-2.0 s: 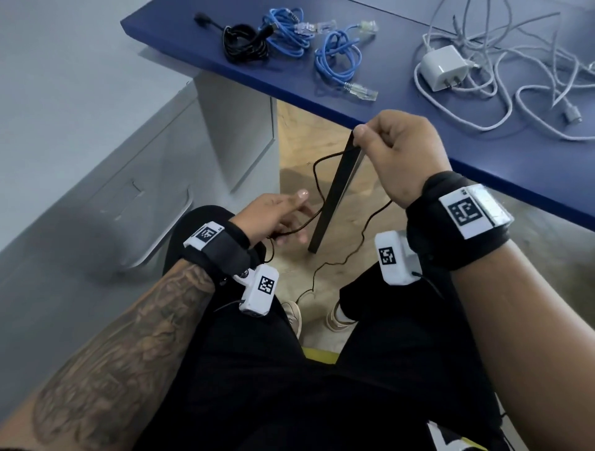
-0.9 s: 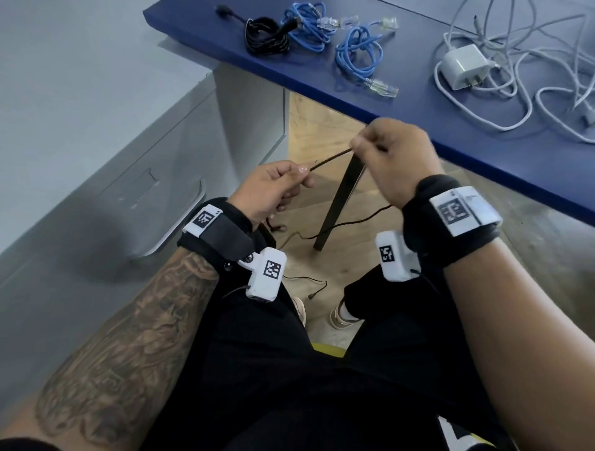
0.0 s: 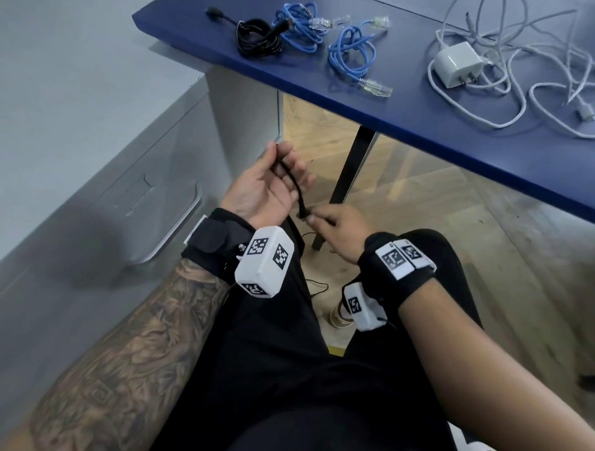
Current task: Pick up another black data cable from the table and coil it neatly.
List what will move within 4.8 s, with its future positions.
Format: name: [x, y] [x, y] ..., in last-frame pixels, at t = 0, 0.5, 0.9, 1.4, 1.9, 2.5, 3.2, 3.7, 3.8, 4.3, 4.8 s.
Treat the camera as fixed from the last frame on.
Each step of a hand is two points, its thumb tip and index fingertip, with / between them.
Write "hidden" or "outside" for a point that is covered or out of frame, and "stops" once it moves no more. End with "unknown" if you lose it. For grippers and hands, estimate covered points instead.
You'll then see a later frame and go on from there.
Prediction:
black data cable: [297, 193] [286, 193] [295, 201] [330, 192] [291, 199] [319, 194] [297, 201] [310, 183] [293, 185] [314, 195] [310, 198]
left hand: [277, 145]/[293, 149] [269, 159]/[270, 153] [276, 172]/[280, 166] [319, 198]/[333, 211] [279, 171]/[290, 167] [313, 189]/[321, 209] [301, 185]/[310, 196] [295, 168]/[306, 171] [286, 159]/[300, 158] [318, 186]/[329, 199] [311, 189]/[330, 200]
right hand: [308, 215]/[310, 230] [306, 215]/[303, 228] [313, 214]/[313, 222] [339, 178]/[338, 176] [298, 230]/[297, 238] [332, 181]/[333, 177] [313, 205]/[315, 215] [326, 194]/[315, 195] [311, 212]/[301, 215] [319, 200]/[319, 209] [336, 180]/[330, 179]

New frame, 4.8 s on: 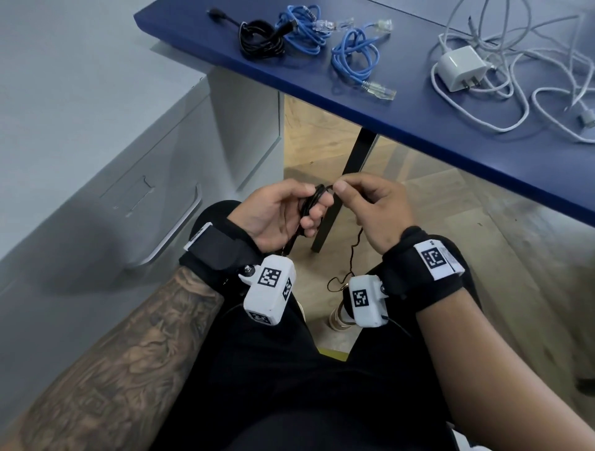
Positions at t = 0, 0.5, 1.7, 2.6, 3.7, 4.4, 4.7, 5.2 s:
black data cable: [312, 201] [294, 190] [314, 197] [284, 185] [321, 213] [314, 206] [321, 208] [316, 197]
left hand: [314, 192]/[333, 203] [295, 178]/[306, 176] [315, 194]/[325, 203] [277, 163]/[287, 158] [321, 184]/[325, 211] [308, 175]/[308, 199] [313, 176]/[313, 197] [298, 167]/[310, 188]
right hand: [339, 183]/[332, 182] [302, 231]/[303, 238] [318, 212]/[316, 221] [297, 233]/[299, 250] [328, 221]/[332, 220] [355, 199]/[348, 195] [350, 198]/[350, 192] [294, 233]/[329, 170]

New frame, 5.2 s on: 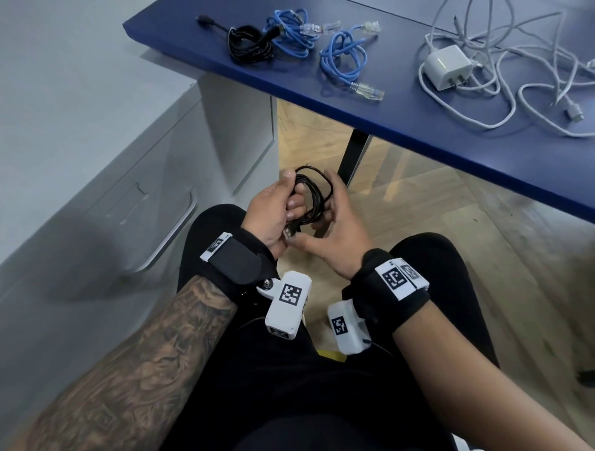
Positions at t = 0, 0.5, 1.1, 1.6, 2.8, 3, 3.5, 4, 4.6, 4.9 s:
black data cable: [310, 198] [314, 203] [307, 199] [313, 207] [309, 194] [309, 202] [309, 206] [272, 182] [330, 124] [373, 46]
left hand: [290, 169]/[303, 190] [319, 181]/[323, 192] [320, 184]/[315, 187] [330, 196]/[321, 198] [295, 161]/[289, 193] [308, 166]/[319, 192] [305, 178]/[314, 204] [252, 144]/[257, 167] [317, 104]/[324, 120] [367, 60]/[356, 48]
right hand: [289, 235]/[321, 171] [317, 197]/[316, 200] [326, 194]/[325, 194] [335, 178]/[340, 172] [336, 190]/[340, 184] [325, 202]/[329, 193] [296, 211]/[303, 202] [310, 195]/[311, 214] [340, 130]/[339, 124] [382, 50]/[399, 37]

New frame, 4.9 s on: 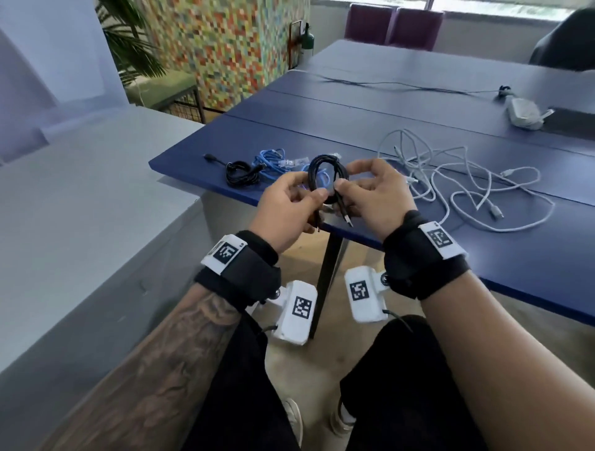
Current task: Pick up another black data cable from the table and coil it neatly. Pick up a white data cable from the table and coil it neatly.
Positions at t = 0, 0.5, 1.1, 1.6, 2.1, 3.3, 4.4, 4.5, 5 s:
black data cable: [327, 180] [307, 122] [303, 146] stops
white data cable: [432, 163] [432, 163] [432, 163] [432, 163] [468, 158] [569, 65] outside [573, 26] [460, 57]
left hand: [323, 190]/[317, 180] [310, 127]/[301, 133] [297, 124]/[287, 127] [400, 128]/[389, 126] [409, 176]/[404, 157] [455, 60]/[451, 75] [531, 123]/[530, 113] [535, 88]/[526, 106] [448, 96]/[461, 115]
right hand: [334, 182]/[345, 174] [312, 124]/[321, 121] [317, 130]/[324, 138] [418, 130]/[424, 123] [530, 144]/[525, 151] outside outside outside [557, 34]/[537, 51]

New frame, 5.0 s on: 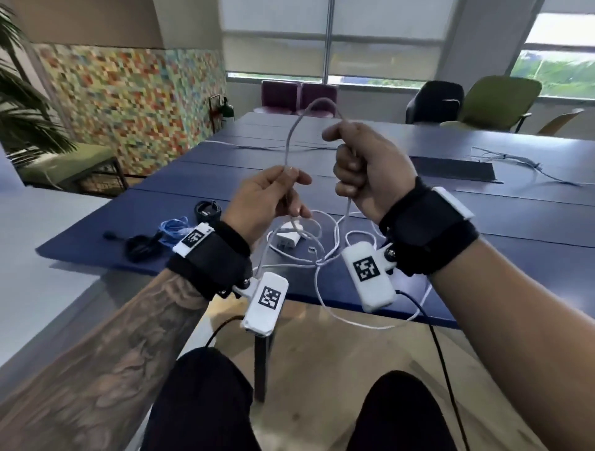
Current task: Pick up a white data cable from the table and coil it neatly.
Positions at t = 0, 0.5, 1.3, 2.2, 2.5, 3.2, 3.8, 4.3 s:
white data cable: [290, 144] [219, 284] [252, 348] [256, 347] [253, 352] [266, 337] [254, 365] [276, 341]
left hand: [292, 170]/[306, 183] [235, 276]/[249, 281] [243, 325]/[256, 330] [238, 327]/[250, 327] [228, 328]/[239, 329] [263, 355]/[262, 360] [274, 362]/[264, 334] [277, 356]/[280, 362]
right hand: [342, 129]/[331, 141] [278, 276]/[272, 292] [262, 366]/[266, 358] [286, 342]/[285, 351] [282, 360]/[283, 370] [305, 316]/[298, 325] [264, 354]/[268, 350] [297, 344]/[287, 334]

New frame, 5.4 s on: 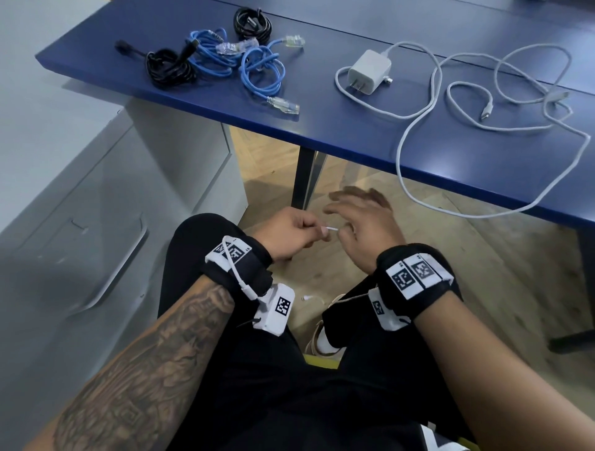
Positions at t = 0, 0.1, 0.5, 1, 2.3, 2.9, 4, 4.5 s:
white data cable: [331, 229] [326, 221] [332, 224] [327, 225] [300, 230] [295, 232] [329, 207] [296, 218]
left hand: [329, 229]/[327, 240] [322, 226]/[322, 238] [329, 230]/[331, 224] [325, 218]/[325, 229] [298, 196]/[310, 194] [277, 189]/[289, 182] [316, 215]/[323, 233] [284, 190]/[295, 185]
right hand: [341, 226]/[324, 212] [324, 224]/[315, 216] [348, 209]/[354, 223] [331, 222]/[318, 220] [300, 249]/[294, 253] [312, 244]/[302, 236] [329, 207]/[329, 201] [302, 241]/[296, 249]

